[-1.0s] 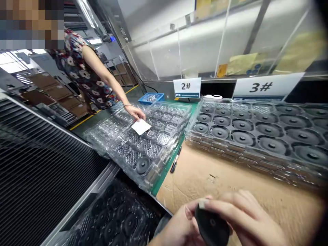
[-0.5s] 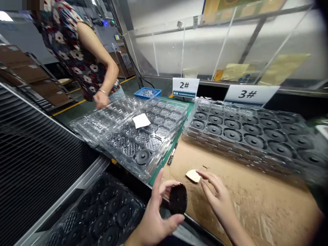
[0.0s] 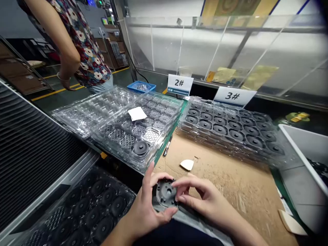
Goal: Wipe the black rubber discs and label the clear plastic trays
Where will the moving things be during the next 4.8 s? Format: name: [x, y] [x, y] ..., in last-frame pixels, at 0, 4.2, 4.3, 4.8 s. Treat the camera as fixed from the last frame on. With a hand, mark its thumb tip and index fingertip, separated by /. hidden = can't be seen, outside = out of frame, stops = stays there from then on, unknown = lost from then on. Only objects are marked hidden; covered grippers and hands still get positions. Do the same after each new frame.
stack of white paper slips: [137, 113] [208, 132] [215, 152] [253, 180]
left hand: [173, 208]/[150, 164] [197, 132]/[197, 136] [210, 149]/[212, 151] [242, 161]/[246, 159]
right hand: [179, 198]/[172, 187] [225, 151]/[206, 152] [228, 151]/[210, 150] [254, 177]/[246, 175]

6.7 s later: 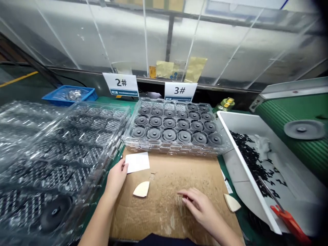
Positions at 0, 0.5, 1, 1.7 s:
black rubber disc: [303, 130] [267, 149] [223, 173] outside
left hand: [128, 164]/[129, 160] [128, 171]/[125, 161] [142, 204]/[146, 196] [172, 244]/[181, 223]
right hand: [185, 200]/[177, 196] [275, 132]/[284, 110] [209, 177]/[210, 153] outside/[172, 217]

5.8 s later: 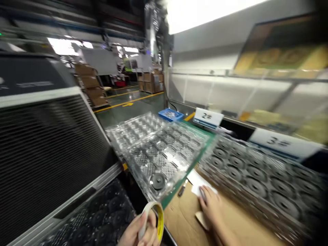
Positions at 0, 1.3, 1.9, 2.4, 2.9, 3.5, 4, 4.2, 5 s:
tape roll with yellow core: hidden [209, 200] [209, 196] [233, 208] [231, 208] [232, 209] [232, 209] [232, 209] outside
right hand: [202, 197]/[199, 190] [223, 198]/[220, 188] [219, 197]/[218, 199] [240, 208]/[235, 208] [239, 209]/[233, 208] [240, 209]/[234, 208] [239, 209]/[234, 209] [240, 210]/[234, 209] outside

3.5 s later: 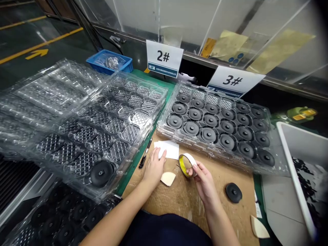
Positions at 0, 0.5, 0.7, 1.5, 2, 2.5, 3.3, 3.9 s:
tape roll with yellow core: [188, 165] [187, 166] [187, 167] outside outside outside outside [213, 245]
strip of tape: hidden hidden hidden hidden hidden outside [210, 238] [213, 239]
left hand: [162, 160]/[166, 151] [163, 160]/[165, 150] [163, 163]/[166, 153] outside outside outside [196, 244]/outside [199, 232]/outside
right hand: [194, 164]/[190, 163] [194, 165]/[189, 163] [194, 166]/[189, 165] outside outside outside [217, 243]/[217, 245] outside

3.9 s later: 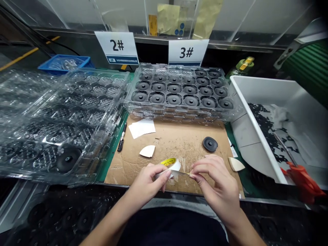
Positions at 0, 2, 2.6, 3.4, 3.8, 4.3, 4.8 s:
tape roll with yellow core: [171, 167] [163, 146] [187, 135] stops
strip of tape: [182, 173] [237, 158] [212, 166] [202, 177] [193, 179] [167, 180] [137, 157]
white paper slip: hidden hidden hidden hidden [141, 126] [145, 159] [139, 162]
left hand: [171, 174]/[168, 189] [161, 152]/[167, 157] [174, 148]/[176, 139] [161, 140]/[161, 130] [139, 133]/[143, 130] [141, 172]/[146, 164] [145, 178]/[145, 165]
right hand: [195, 173]/[194, 177] [255, 180]/[260, 183] [228, 177]/[231, 178] [221, 184]/[223, 187] [210, 183]/[213, 187] [176, 176]/[180, 180] [134, 155]/[143, 151]

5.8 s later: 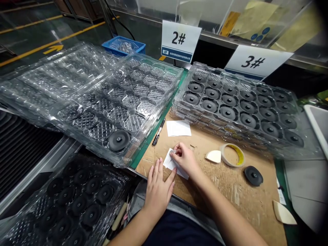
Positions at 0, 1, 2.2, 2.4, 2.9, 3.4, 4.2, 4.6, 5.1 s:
right hand: [172, 154]/[175, 152] [172, 153]/[173, 151] [172, 152]/[172, 153] [176, 147]/[178, 149] [192, 154]/[190, 144] [184, 170]/[182, 159] [215, 172]/[213, 162] outside outside

